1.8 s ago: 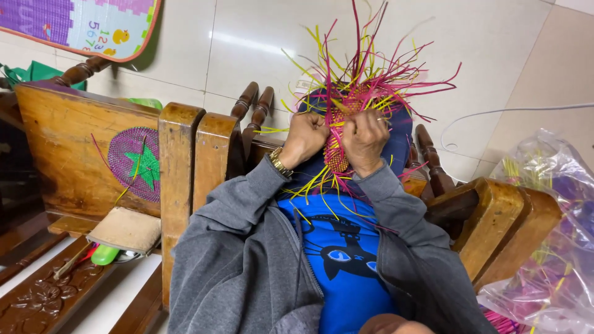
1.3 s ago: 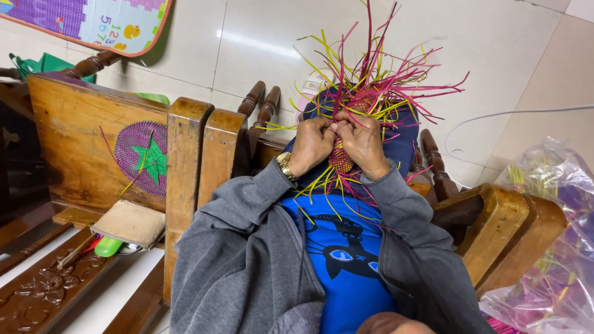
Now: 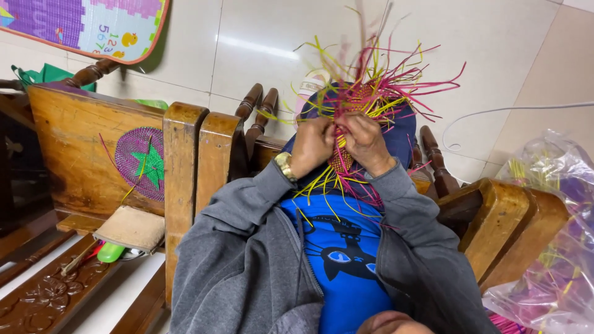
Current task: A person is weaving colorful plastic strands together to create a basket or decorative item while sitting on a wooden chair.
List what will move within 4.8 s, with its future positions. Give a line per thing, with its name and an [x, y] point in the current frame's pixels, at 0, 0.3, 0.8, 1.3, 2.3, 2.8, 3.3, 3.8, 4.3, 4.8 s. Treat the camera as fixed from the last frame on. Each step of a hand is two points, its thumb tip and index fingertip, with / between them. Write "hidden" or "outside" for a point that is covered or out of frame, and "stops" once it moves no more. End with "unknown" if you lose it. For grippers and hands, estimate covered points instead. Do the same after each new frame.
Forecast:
left hand: [333, 128]/[334, 128] [327, 123]/[335, 119] [327, 128]/[331, 130] [331, 127]/[338, 123] [322, 131]/[321, 131] [322, 132]/[325, 126] [332, 126]/[331, 125] [325, 127]/[327, 133] [328, 120]/[326, 128] [331, 129]/[334, 132]
right hand: [343, 124]/[335, 122] [336, 119]/[337, 116] [344, 135]/[334, 136] [343, 126]/[343, 123] [324, 162]/[325, 165] [333, 129]/[323, 127] [302, 159]/[302, 163] [331, 120]/[333, 120] [326, 134]/[333, 130] [360, 117]/[364, 123]

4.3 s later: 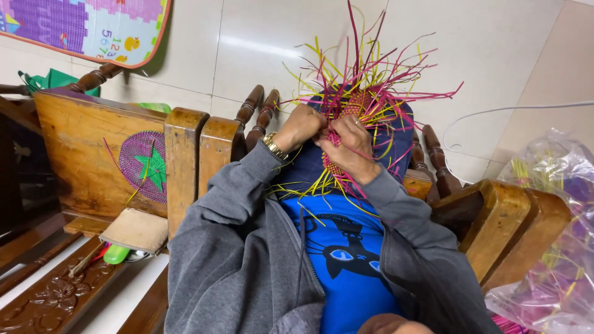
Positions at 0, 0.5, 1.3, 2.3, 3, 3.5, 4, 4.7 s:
left hand: [326, 121]/[324, 128] [329, 131]/[332, 133] [328, 130]/[336, 131] [335, 126]/[339, 124] [332, 126]/[338, 128] [337, 127]/[341, 122] [341, 128]/[346, 121] [330, 125]/[334, 132]
right hand: [322, 136]/[330, 132] [356, 119]/[360, 124] [352, 124]/[350, 120] [344, 123]/[346, 121] [352, 122]/[349, 121] [339, 152]/[340, 159] [345, 127]/[342, 127] [333, 145]/[335, 129]

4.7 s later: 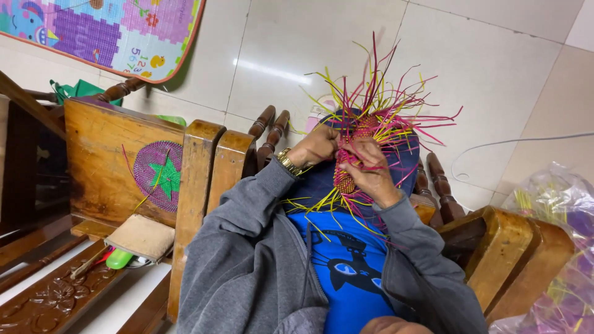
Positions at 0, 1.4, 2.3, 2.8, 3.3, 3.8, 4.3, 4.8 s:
left hand: [338, 145]/[341, 151] [346, 146]/[350, 148] [348, 143]/[350, 148] [347, 143]/[351, 146] [343, 145]/[350, 148] [351, 144]/[351, 144] [349, 140]/[356, 136] [353, 147]/[348, 148]
right hand: [341, 161]/[343, 147] [363, 140]/[362, 141] [350, 140]/[352, 137] [350, 140]/[350, 139] [359, 150]/[359, 141] [358, 141]/[355, 139] [357, 136]/[360, 136] [360, 134]/[360, 137]

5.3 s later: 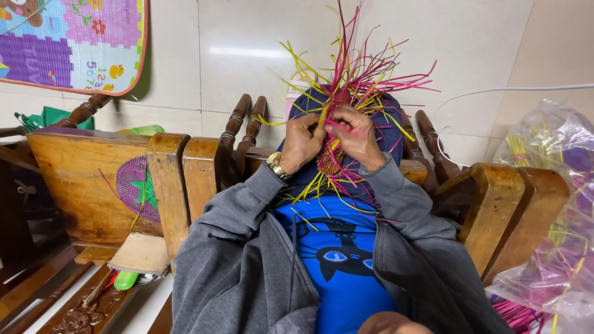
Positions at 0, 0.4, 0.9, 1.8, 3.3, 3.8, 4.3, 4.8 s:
left hand: [323, 124]/[328, 124] [313, 124]/[319, 124] [321, 126]/[326, 126] [308, 123]/[308, 129] [321, 125]/[325, 126] [319, 124]/[326, 126] [323, 120]/[328, 123] [319, 119]/[326, 119]
right hand: [323, 124]/[327, 124] [335, 134]/[325, 132] [323, 125]/[320, 118] [333, 131]/[329, 123] [327, 119]/[327, 117] [343, 118]/[341, 117] [330, 121]/[328, 123] [330, 119]/[335, 116]

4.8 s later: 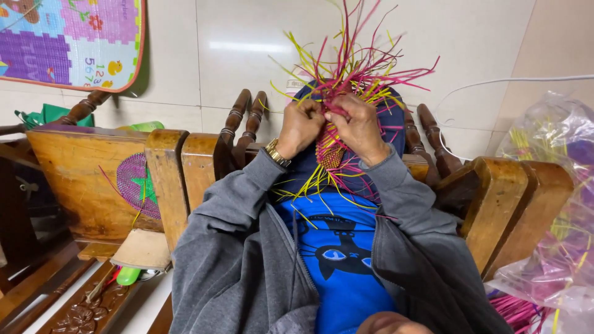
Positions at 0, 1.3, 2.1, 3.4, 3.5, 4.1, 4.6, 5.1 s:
pink and yellow woven piece with loose strands: [335, 124] [326, 127] [317, 127] stops
left hand: [317, 113]/[324, 113] [309, 118]/[305, 122] [305, 127]/[304, 130] stops
right hand: [328, 113]/[333, 110] [331, 150]/[340, 123] [310, 157]/[308, 152] [303, 163]/[304, 156] [305, 159]/[306, 154] [305, 159]/[310, 157] [314, 151]/[312, 154] [316, 147]/[317, 150]

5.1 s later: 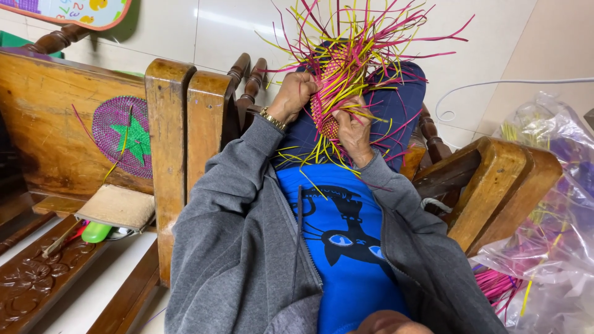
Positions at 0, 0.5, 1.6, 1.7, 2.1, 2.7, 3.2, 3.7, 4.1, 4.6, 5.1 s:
right hand: [335, 109]/[335, 112] [320, 115]/[327, 112] [327, 121]/[328, 118] [327, 120]/[331, 119] [327, 121]/[329, 117] [329, 116]/[328, 112] [329, 114]/[329, 112] [335, 112]/[333, 112] [323, 119]/[324, 113] [331, 116]/[335, 105] [320, 114]/[321, 112]

